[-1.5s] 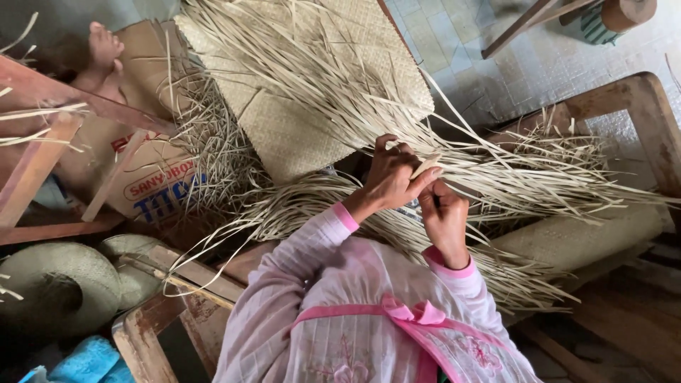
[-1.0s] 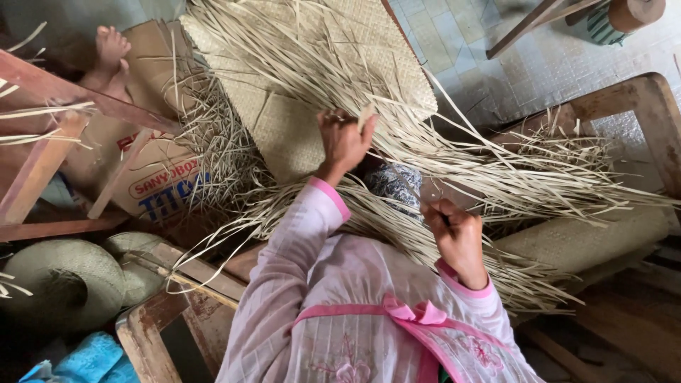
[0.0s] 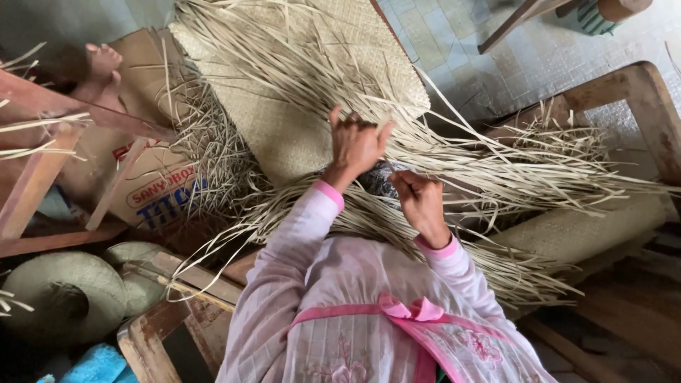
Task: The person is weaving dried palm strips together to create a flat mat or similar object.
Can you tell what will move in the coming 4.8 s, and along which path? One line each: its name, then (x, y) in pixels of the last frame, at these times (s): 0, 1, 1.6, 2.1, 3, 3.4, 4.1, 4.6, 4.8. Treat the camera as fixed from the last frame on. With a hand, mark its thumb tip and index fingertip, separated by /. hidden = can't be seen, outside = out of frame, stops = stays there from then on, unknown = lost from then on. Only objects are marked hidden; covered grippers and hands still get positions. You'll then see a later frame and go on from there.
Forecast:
small flat wooden scraper: (383, 123) (436, 159) (310, 77) (405, 156) (421, 150) (336, 83) (419, 157) (410, 158) (361, 113)
single dried palm strip: (389, 166) (434, 178) (373, 158) (430, 166) (413, 178) (376, 164) (422, 175) (405, 184) (383, 175)
left hand: (392, 123)/(375, 138) (456, 166)/(431, 168) (323, 76)/(314, 91) (428, 158)/(424, 147) (440, 158)/(416, 162) (350, 88)/(333, 98) (439, 157)/(434, 155) (423, 162)/(406, 169) (376, 113)/(359, 127)
right hand: (394, 178)/(390, 190) (422, 187)/(423, 204) (420, 211)/(416, 218) (426, 171)/(428, 175) (410, 188)/(409, 192) (413, 209)/(411, 212) (421, 184)/(419, 186) (404, 193)/(403, 198) (403, 205)/(403, 212)

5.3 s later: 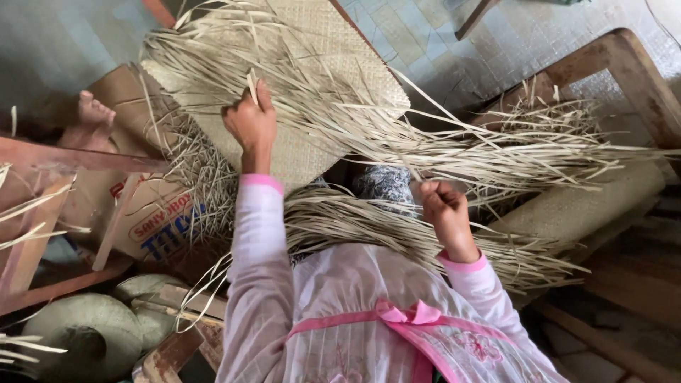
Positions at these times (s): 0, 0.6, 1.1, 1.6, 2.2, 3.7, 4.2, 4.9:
small flat wooden scraper: (252, 87) (405, 161) (278, 89) (365, 152) (365, 160) (200, 119) (237, 93) (157, 86)
single dried palm strip: (413, 172) (400, 171) (340, 164) (377, 170) (378, 168) (343, 199) (287, 110) (66, 73)
left hand: (263, 82)/(258, 101) (418, 162)/(401, 165) (291, 80)/(281, 98) (371, 162)/(360, 159) (384, 162)/(372, 160) (209, 112)/(217, 130) (255, 100)/(257, 87) (169, 73)/(158, 78)
right hand: (428, 190)/(421, 195) (395, 184)/(396, 199) (398, 207)/(392, 215) (387, 175)/(385, 177) (379, 179)/(382, 184) (457, 260)/(450, 260) (423, 193)/(414, 184) (412, 183)/(408, 189)

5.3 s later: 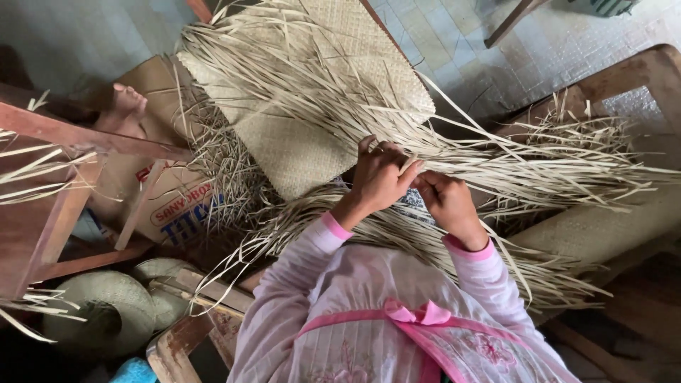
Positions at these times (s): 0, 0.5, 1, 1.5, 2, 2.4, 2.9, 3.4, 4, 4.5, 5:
small flat wooden scraper: (408, 164) (331, 118) (335, 126) (339, 135) (393, 163) (376, 146) (316, 121) (397, 178) (387, 167) (251, 136) (347, 198)
single dried palm strip: (417, 176) (387, 173) (388, 170) (383, 167) (403, 178) (394, 184) (389, 185) (439, 178) (413, 166) (327, 155) (384, 167)
left hand: (425, 163)/(410, 166) (348, 117)/(332, 121) (237, 100)/(236, 116) (358, 128)/(344, 138) (413, 162)/(399, 168) (390, 143)/(381, 158) (327, 117)/(324, 127) (417, 185)/(414, 167) (413, 159)/(417, 168) (244, 93)/(246, 95) (353, 160)/(339, 145)
right hand: (419, 182)/(416, 189) (430, 206)/(425, 213) (431, 196)/(426, 194) (416, 186)/(414, 188) (408, 185)/(411, 187) (408, 198)/(407, 202) (453, 232)/(452, 241) (471, 185)/(464, 183) (412, 183)/(410, 166) (393, 200)/(391, 205) (417, 179)/(413, 181)

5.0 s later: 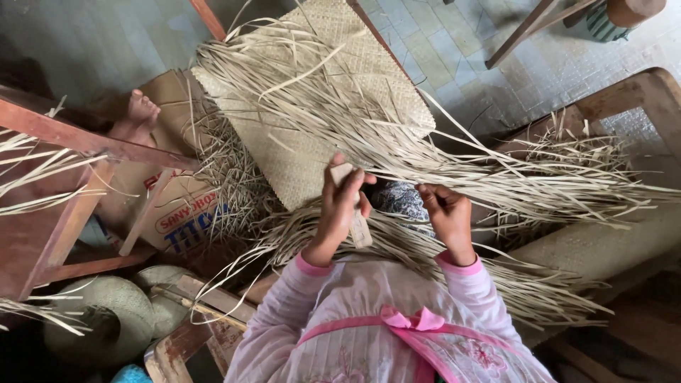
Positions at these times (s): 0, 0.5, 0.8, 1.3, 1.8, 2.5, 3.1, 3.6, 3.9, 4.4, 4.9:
small flat wooden scraper: (352, 204) (396, 204) (397, 195) (401, 167) (309, 103) (398, 160) (319, 123) (326, 123) (330, 161) (376, 181) (305, 176)
single dried palm strip: (388, 177) (410, 208) (408, 206) (401, 198) (379, 181) (399, 190) (376, 169) (367, 164) (373, 164) (387, 172) (368, 165)
left hand: (359, 167)/(345, 154) (416, 202)/(409, 201) (416, 192)/(400, 198) (416, 164)/(401, 177) (323, 97)/(306, 110) (410, 160)/(392, 175) (335, 118)/(323, 134) (342, 119)/(326, 133) (362, 149)/(365, 138) (390, 183)/(387, 170) (328, 168)/(337, 159)
right hand: (420, 189)/(416, 191) (404, 208)/(407, 223) (402, 211)/(405, 222) (407, 205)/(406, 218) (436, 231)/(434, 241) (397, 198)/(397, 207) (424, 196)/(416, 197) (398, 191)/(402, 167) (395, 168)/(387, 164) (392, 179)/(390, 167) (401, 179)/(400, 176)

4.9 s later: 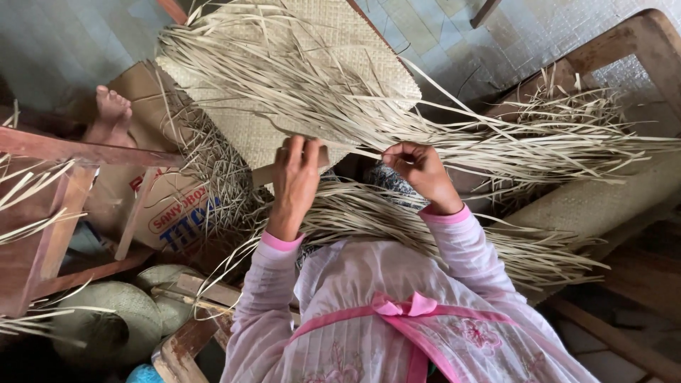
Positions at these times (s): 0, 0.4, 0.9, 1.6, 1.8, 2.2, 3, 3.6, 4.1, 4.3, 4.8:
small flat wooden scraper: (285, 168) (188, 195) (249, 202) (393, 220) (375, 182) (394, 149) (334, 96) (356, 123) (372, 135) (294, 102) (460, 158)
single dried palm strip: (349, 149) (433, 176) (417, 166) (395, 152) (395, 164) (403, 175) (380, 154) (363, 158) (376, 158) (367, 130) (538, 85)
left hand: (309, 157)/(316, 146) (192, 176)/(191, 175) (466, 151)/(453, 164) (410, 216)/(403, 251) (395, 176)/(386, 180) (401, 149)/(387, 161) (343, 95)/(337, 113) (364, 116)/(360, 109) (384, 141)/(369, 146) (319, 106)/(313, 106) (452, 171)/(451, 162)
right hand: (385, 161)/(384, 158) (421, 151)/(418, 147) (384, 194)/(389, 174) (420, 167)/(422, 163) (407, 172)/(406, 169) (393, 175)/(394, 179) (415, 183)/(410, 183) (381, 155)/(377, 156) (387, 151)/(380, 155) (410, 153)/(399, 152) (522, 161)/(512, 159)

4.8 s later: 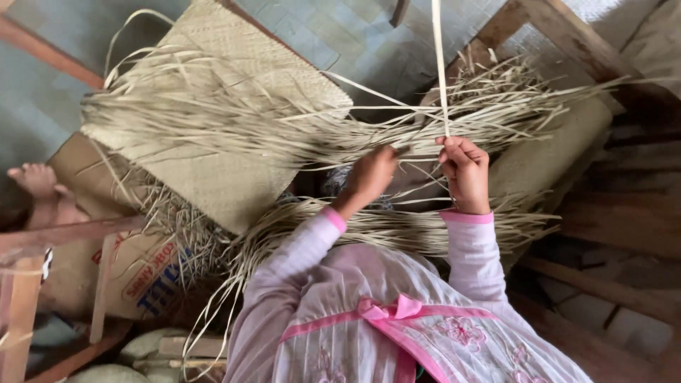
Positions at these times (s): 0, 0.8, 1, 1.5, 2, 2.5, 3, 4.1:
small flat wooden scraper: (399, 151) (362, 155) (335, 144) (237, 117) (282, 148) (278, 111) (302, 154) (263, 122)
single dried palm strip: (441, 69) (367, 173) (340, 177) (318, 184) (342, 148) (333, 155) (339, 167) (316, 182)
left hand: (395, 165)/(393, 157) (375, 156)/(360, 154) (349, 148)/(338, 161) (243, 114)/(235, 125) (295, 131)/(303, 132) (281, 109)/(284, 111) (319, 149)/(313, 158) (278, 118)/(267, 124)
right hand: (450, 140)/(441, 140) (362, 176)/(365, 192) (344, 181)/(345, 194) (377, 214)/(367, 214) (372, 177)/(364, 181) (374, 182)/(367, 187) (371, 164)/(366, 173) (349, 206)/(348, 217)

